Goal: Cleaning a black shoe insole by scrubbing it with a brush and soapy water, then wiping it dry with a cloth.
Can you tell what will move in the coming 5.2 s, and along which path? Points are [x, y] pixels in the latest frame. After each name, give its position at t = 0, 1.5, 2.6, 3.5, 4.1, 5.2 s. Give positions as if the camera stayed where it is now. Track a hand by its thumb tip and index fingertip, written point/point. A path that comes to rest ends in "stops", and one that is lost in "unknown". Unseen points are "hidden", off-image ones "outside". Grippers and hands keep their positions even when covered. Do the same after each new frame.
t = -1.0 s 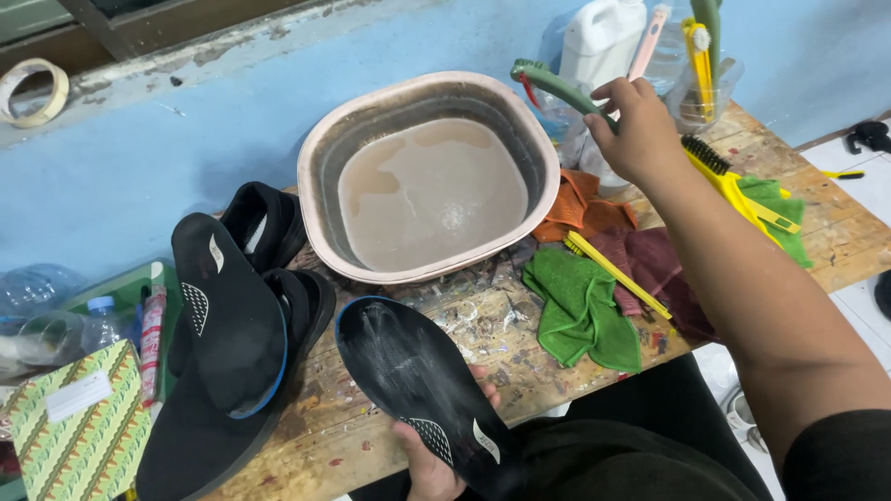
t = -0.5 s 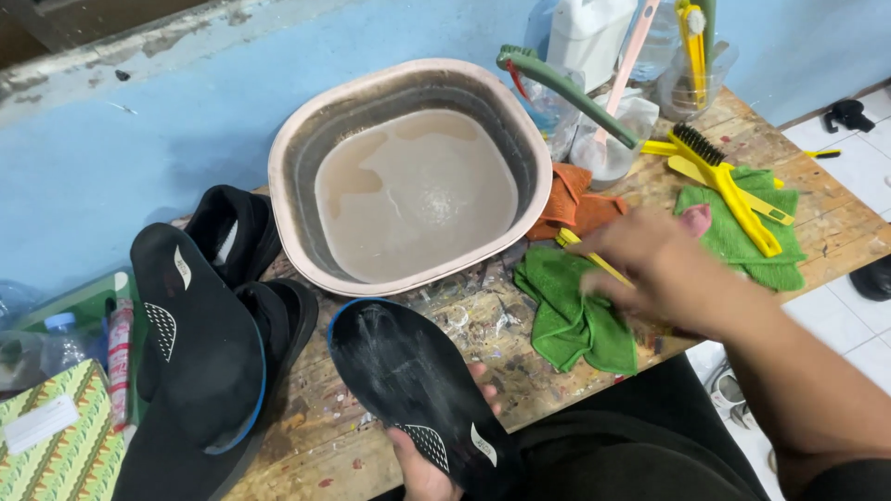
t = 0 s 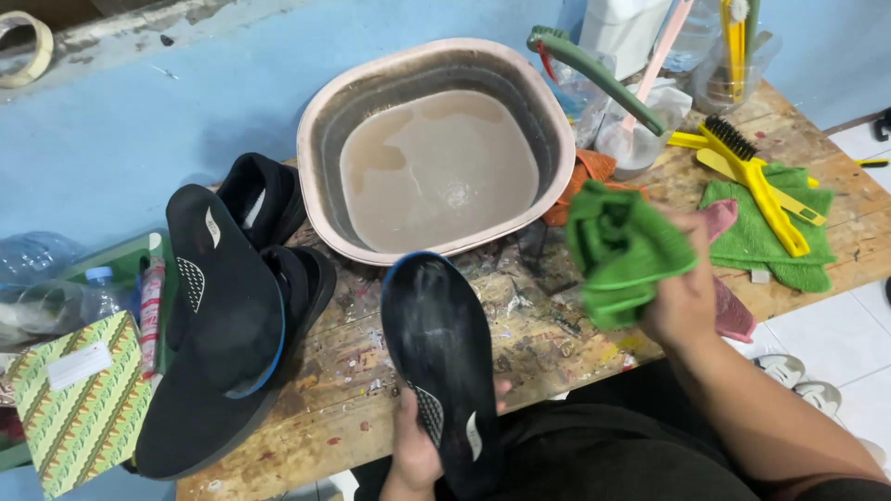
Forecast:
black shoe insole with white markings: [441, 365] [442, 354] [498, 326] [497, 326] [490, 345] [503, 336]
green microfiber cloth: [624, 250] [511, 162] [513, 355] [476, 349] [565, 301] [585, 418]
left hand: [408, 390]/[465, 351] [429, 438]/[369, 373] [480, 415]/[417, 346] [472, 415]/[403, 347] [477, 420]/[415, 348] [470, 470]/[466, 458]
right hand: [649, 250]/[650, 225] [508, 161]/[483, 151] [542, 366]/[499, 362] [500, 371]/[460, 367] [578, 290]/[556, 269] [674, 387]/[658, 376]

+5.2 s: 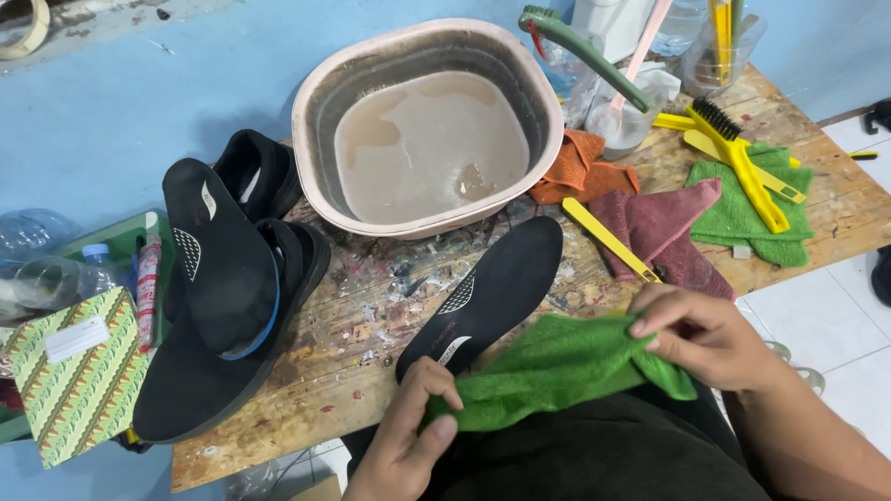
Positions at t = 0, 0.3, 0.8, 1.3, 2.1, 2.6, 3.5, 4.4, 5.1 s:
black shoe insole with white markings: [487, 295] [487, 295] [487, 295] [487, 295] [485, 283] [466, 297] [470, 288] [462, 290] [462, 292]
green microfiber cloth: [564, 367] [556, 354] [593, 349] [535, 419] [485, 323] [554, 270] [593, 274] [551, 264] [544, 235]
left hand: [455, 413]/[452, 407] [439, 407]/[454, 368] [438, 412]/[444, 403] [448, 432]/[442, 433] [469, 378]/[400, 315] [466, 372]/[392, 311] [493, 344]/[461, 294] [493, 353]/[451, 287] [460, 342]/[430, 288]
right hand: [648, 340]/[633, 329] [690, 336]/[681, 310] [755, 322]/[737, 311] [597, 407]/[619, 390] [449, 371]/[435, 352] [517, 258]/[514, 246] [612, 278]/[600, 285] [543, 233]/[529, 219] [522, 245]/[510, 232]

